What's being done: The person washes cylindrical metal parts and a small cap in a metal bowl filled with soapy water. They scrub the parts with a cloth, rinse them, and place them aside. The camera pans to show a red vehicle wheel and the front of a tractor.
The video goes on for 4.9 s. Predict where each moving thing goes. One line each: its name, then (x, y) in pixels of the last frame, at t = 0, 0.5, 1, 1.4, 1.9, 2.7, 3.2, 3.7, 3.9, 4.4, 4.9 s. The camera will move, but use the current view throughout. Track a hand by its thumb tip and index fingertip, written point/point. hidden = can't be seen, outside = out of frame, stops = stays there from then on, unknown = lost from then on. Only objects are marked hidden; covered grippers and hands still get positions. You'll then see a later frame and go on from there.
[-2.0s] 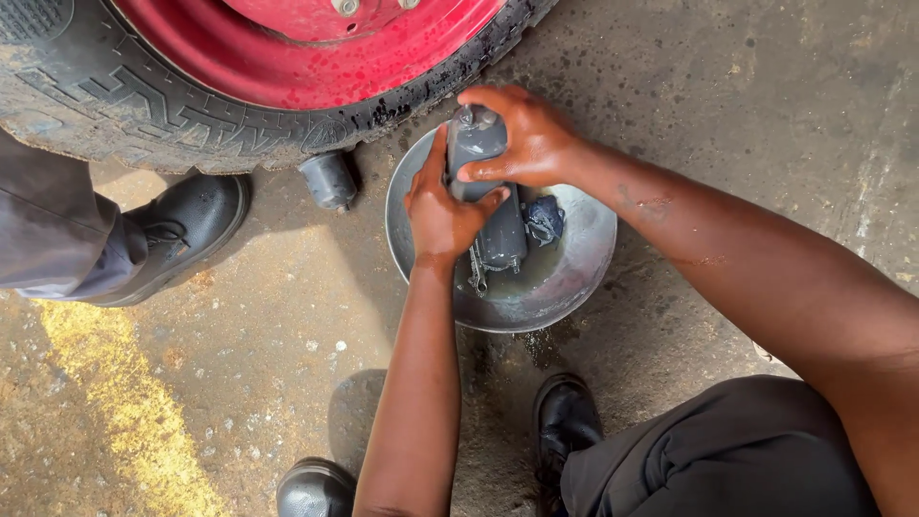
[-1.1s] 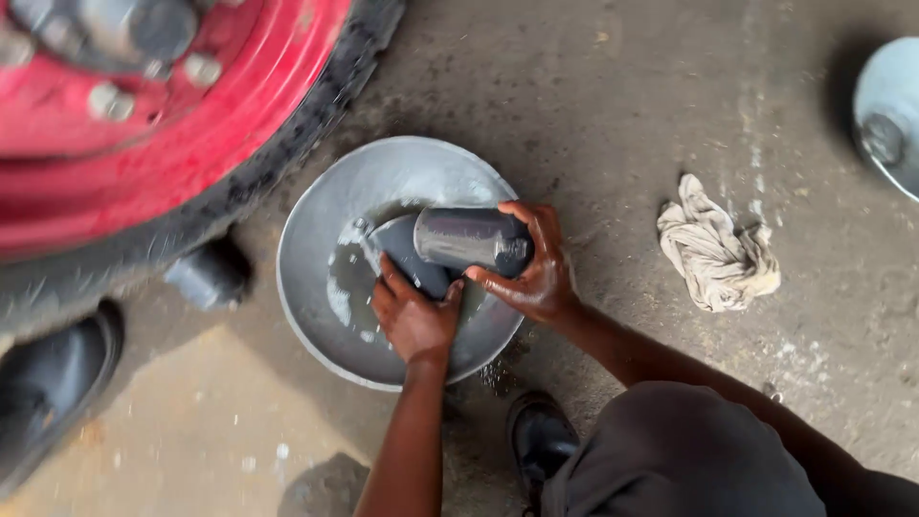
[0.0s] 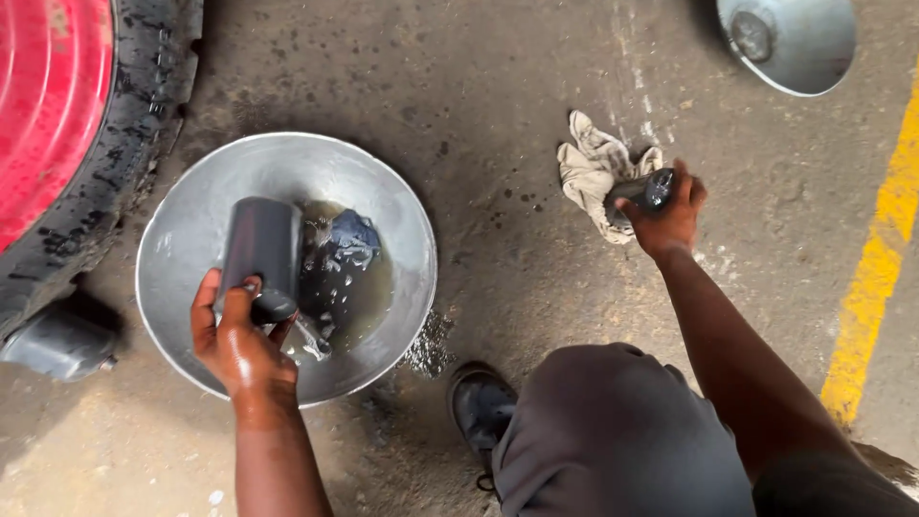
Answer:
long dark gray metal cylinder: (642, 195) (612, 221) stops
long dark gray metal cylinder: (263, 258) (272, 264) (342, 229) (355, 250) (493, 149) (622, 170) hidden hidden hidden hidden hidden
short gray metal filter cup: (60, 342) (60, 342) (60, 342) (60, 342) (60, 342) (60, 342) (4, 371) (4, 374) (11, 377) outside outside
left hand: (246, 284)/(213, 270) (278, 284)/(228, 261) (239, 295)/(133, 240) (206, 288)/(124, 256) (182, 288)/(102, 259) (173, 288)/(102, 261) (26, 351)/outside (54, 359)/(9, 404) (55, 364)/outside outside outside
right hand: (620, 209)/(688, 164) (406, 244)/(427, 176) (324, 271)/(335, 193) (350, 262)/(364, 202) (518, 150)/(539, 128) (613, 178)/(648, 138) (503, 141)/(513, 111) (35, 422)/outside outside outside outside

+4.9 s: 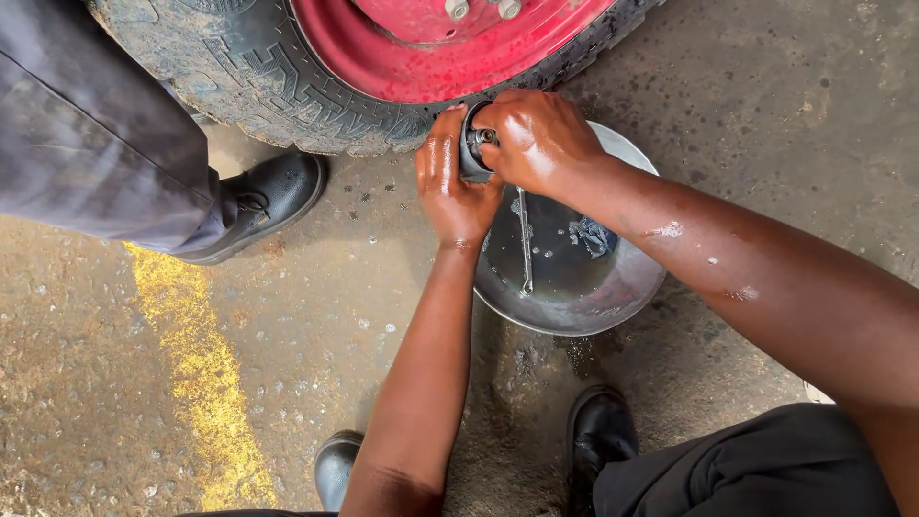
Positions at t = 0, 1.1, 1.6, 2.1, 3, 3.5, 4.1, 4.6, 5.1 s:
short gray metal filter cup: (475, 145) (486, 162) (491, 154) (499, 174) (534, 213) (533, 217) (543, 224) (564, 249) (570, 248)
small metal filter element: (482, 139) (513, 128) (527, 112) (689, 147) (709, 256) (687, 274) stops
small dark blue rag: (595, 236) (595, 236) (595, 236) (595, 236) (595, 236) (595, 236) (595, 236) (582, 272) hidden
left hand: (494, 154)/(459, 108) (509, 171)/(469, 125) (519, 170)/(468, 125) (527, 196)/(477, 158) (549, 237)/(510, 201) (546, 242)/(508, 206) (559, 244)/(525, 217) (553, 256)/(540, 249) (558, 239)/(543, 246)
right hand: (486, 153)/(479, 126) (541, 103)/(535, 94) (559, 88)/(550, 82) (750, 129)/(726, 129) (741, 265)/(734, 259) (713, 279)/(707, 275) (581, 287)/(588, 247) (578, 280)/(578, 260) (569, 255)/(577, 232)

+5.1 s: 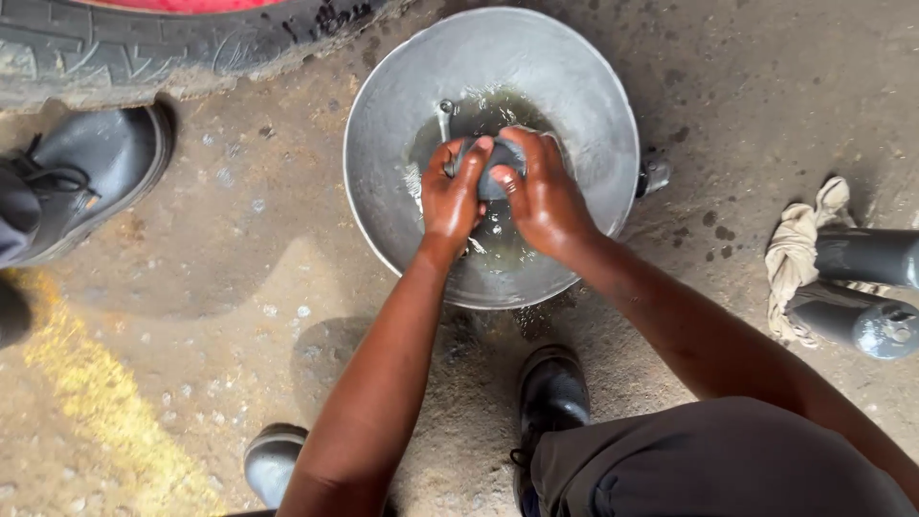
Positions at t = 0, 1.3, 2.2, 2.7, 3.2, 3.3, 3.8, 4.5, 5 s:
short gray metal filter cup: (491, 167) (499, 164) (436, 157) (442, 158) (427, 184) (425, 174) (454, 173) (499, 169) (502, 162)
silver ring wrench: (445, 125) (445, 125) (587, 138) (665, 141) (724, 168) stops
small dark blue rag: hidden (544, 155) (550, 164) (550, 164) (550, 164) (550, 164) (519, 161) hidden hidden
left hand: (485, 143)/(472, 148) (529, 189)/(490, 132) (455, 138)/(411, 141) (450, 138)/(415, 144) (388, 144)/(427, 146) (379, 145)/(424, 151) (423, 138)/(452, 156) (481, 132)/(473, 136) (485, 130)/(484, 131)
right hand: (500, 165)/(510, 129) (531, 123)/(523, 119) (622, 193)/(609, 190) (683, 202)/(667, 206) (558, 203)/(578, 161) (501, 207)/(520, 151) (525, 168)/(529, 151) (495, 245)/(482, 184) (512, 233)/(496, 193)

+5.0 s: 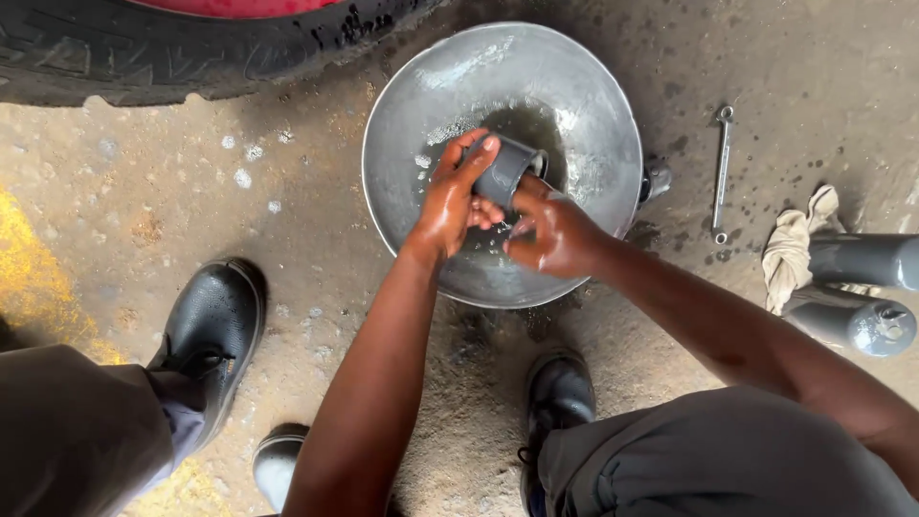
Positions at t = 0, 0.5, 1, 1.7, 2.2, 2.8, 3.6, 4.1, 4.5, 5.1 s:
short gray metal filter cup: (508, 171) (513, 180) (497, 159) (457, 175) (493, 193) (497, 192) (476, 189) (512, 182) (507, 160) (465, 145)
small dark blue rag: hidden hidden hidden (506, 173) (537, 180) (539, 187) (543, 179) (547, 173) (564, 101) (532, 116)
left hand: (494, 140)/(490, 141) (498, 140)/(501, 155) (494, 139)/(467, 129) (476, 201)/(439, 150) (501, 225)/(485, 158) (513, 217)/(490, 152) (436, 154)/(456, 160) (476, 154)/(492, 162) (471, 130)/(489, 136) (431, 118)/(454, 133)
right hand: (516, 239)/(502, 200) (515, 250)/(501, 203) (531, 187)/(527, 156) (505, 196)/(507, 152) (550, 183)/(519, 156) (553, 189)/(530, 192) (509, 191)/(508, 178) (521, 179)/(512, 159) (529, 95)/(550, 126) (515, 127)/(529, 81)

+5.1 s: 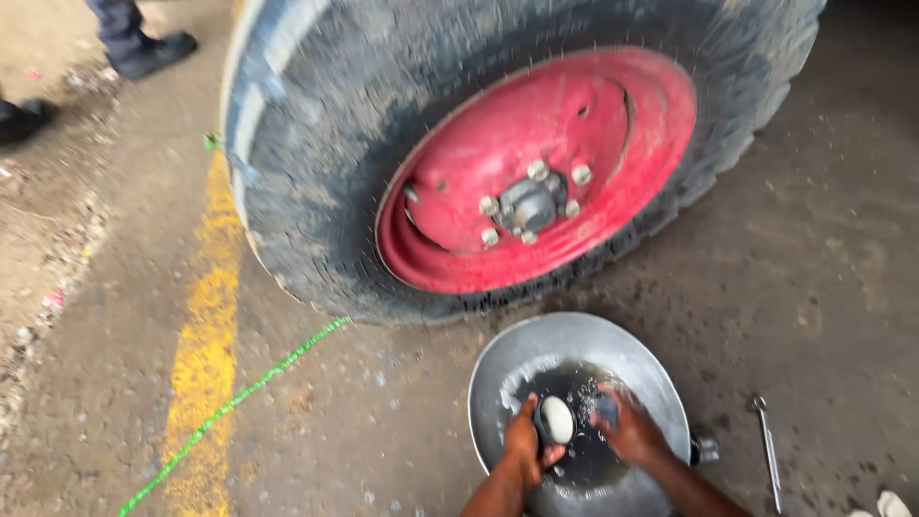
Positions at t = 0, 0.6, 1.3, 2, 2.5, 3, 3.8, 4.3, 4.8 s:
short gray metal filter cup: (554, 421) (548, 418) (605, 389) outside outside hidden hidden hidden outside
left hand: (533, 396)/(546, 411) (527, 379)/(541, 396) (579, 347)/(597, 376) (886, 323)/(858, 372) outside unknown
right hand: (592, 416)/(603, 385) (619, 396)/(637, 369) (616, 375)/(608, 350) outside unknown

